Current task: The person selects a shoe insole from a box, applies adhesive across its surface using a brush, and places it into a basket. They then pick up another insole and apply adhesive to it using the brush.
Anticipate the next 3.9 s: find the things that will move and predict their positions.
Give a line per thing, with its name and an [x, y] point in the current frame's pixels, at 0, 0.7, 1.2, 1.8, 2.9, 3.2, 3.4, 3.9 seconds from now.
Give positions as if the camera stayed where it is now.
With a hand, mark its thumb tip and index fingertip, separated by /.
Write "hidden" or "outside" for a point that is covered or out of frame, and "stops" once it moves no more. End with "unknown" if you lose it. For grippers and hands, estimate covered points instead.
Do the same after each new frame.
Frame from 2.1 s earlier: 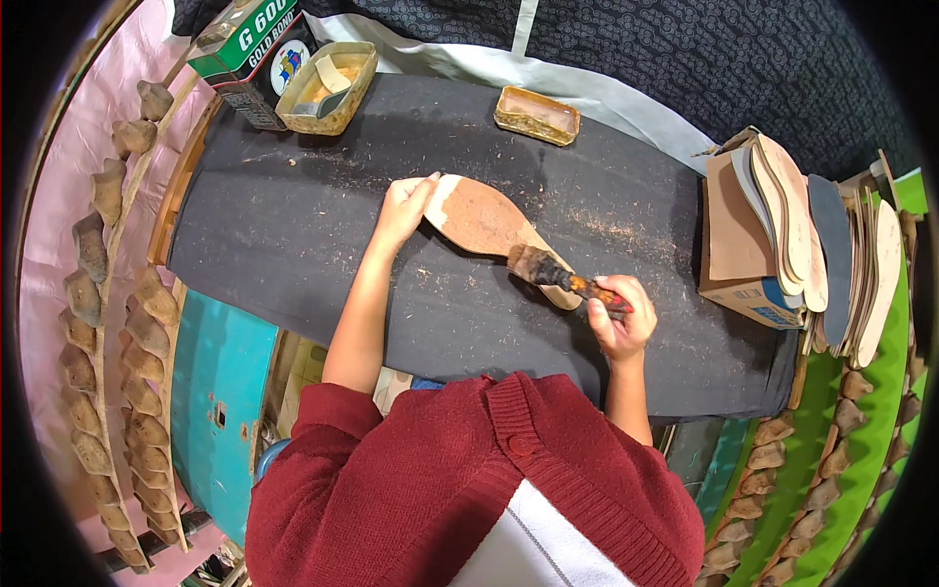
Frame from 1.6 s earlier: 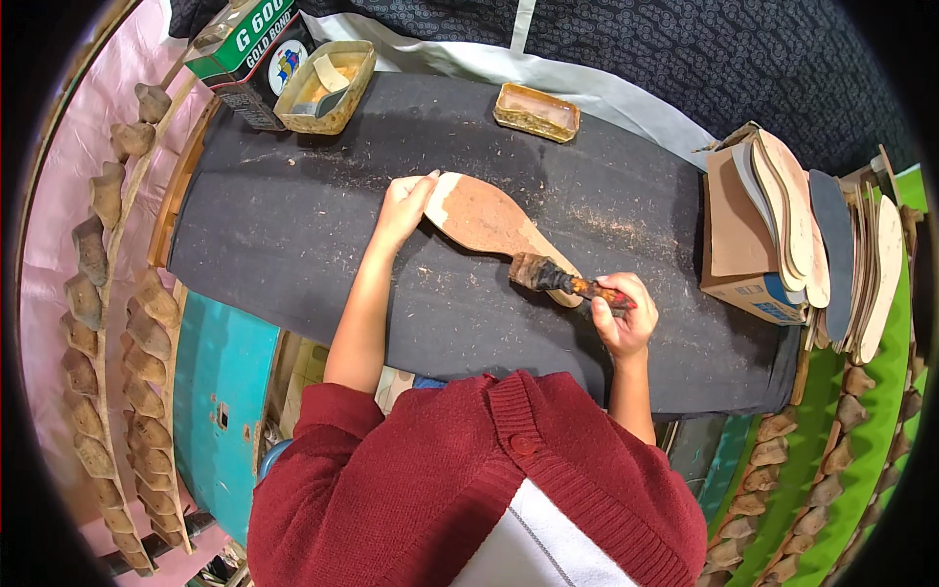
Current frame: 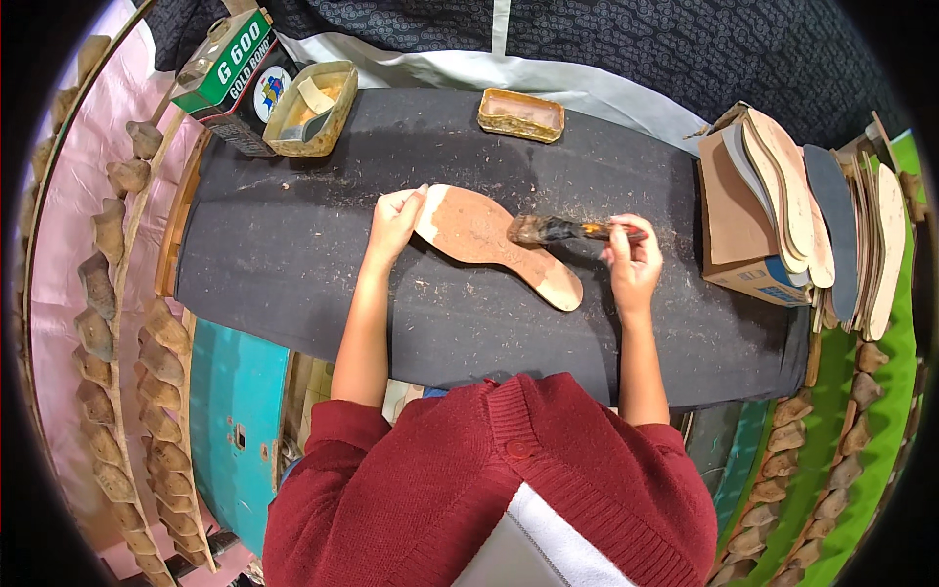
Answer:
tan shoe insole with a pale toe: [494, 242] [495, 242] [494, 241] [484, 227] [494, 216] stops
glue brush with a red-orange handle: [572, 229] [609, 263] [596, 262] [590, 116] [602, 254] [584, 282] [577, 283] [602, 312]
left hand: [422, 191]/[430, 210] [421, 189]/[428, 208] [419, 186]/[421, 212] [404, 178]/[418, 191] [407, 172]/[425, 176] [408, 173]/[423, 179] [405, 175]/[418, 184] [408, 179]/[415, 190]
right hand: [618, 231]/[619, 224] [644, 243]/[643, 242] [627, 245]/[631, 246] [630, 119]/[635, 113] [646, 261]/[650, 249] [605, 296]/[621, 282] [599, 296]/[618, 282] [619, 315]/[633, 310]

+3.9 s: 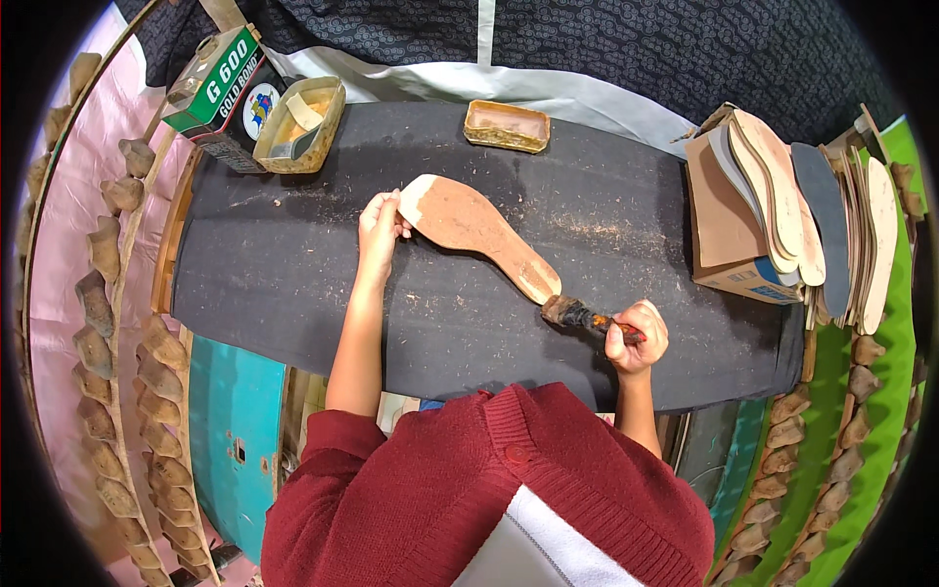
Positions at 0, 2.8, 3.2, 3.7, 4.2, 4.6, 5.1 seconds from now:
glue brush with a red-orange handle: [591, 320] [587, 312] [588, 312] [593, 303] [613, 294] [620, 287] [609, 286]
right hand: [608, 323]/[623, 317] [620, 315]/[625, 309] [623, 313]/[627, 307] [635, 301]/[636, 294] [652, 288]/[647, 283] [658, 280]/[651, 278] [651, 275]/[645, 270]

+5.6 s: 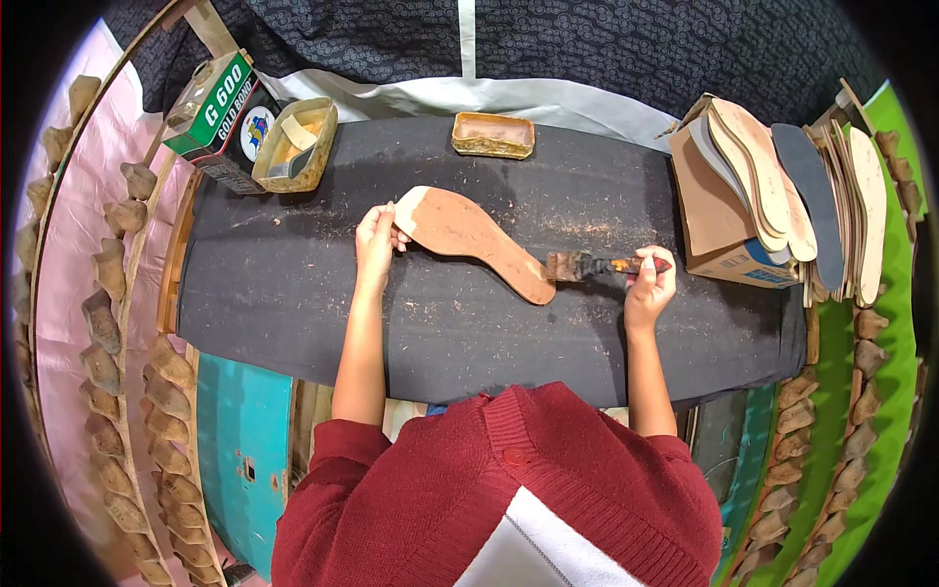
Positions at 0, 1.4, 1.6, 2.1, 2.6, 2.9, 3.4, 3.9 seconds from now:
tan shoe insole with a pale toe: [475, 238] [474, 238] [475, 236] [477, 234] [478, 234] [480, 231] [476, 233] [438, 275]
glue brush with a red-orange handle: [605, 266] [580, 253] [608, 255] [523, 126] [533, 135] stops
left hand: [391, 204]/[401, 213] [392, 204]/[402, 213] [391, 205]/[403, 213] [392, 202]/[406, 210] [394, 203]/[406, 209] [394, 199]/[406, 206] [392, 199]/[399, 213] [342, 232]/[354, 246]
right hand: [646, 255]/[641, 251] [623, 235]/[616, 235] [647, 223]/[639, 224] [573, 122]/[569, 122] [568, 133]/[586, 128] [588, 155]/[609, 147] [527, 151]/[530, 164] [424, 173]/[418, 190]

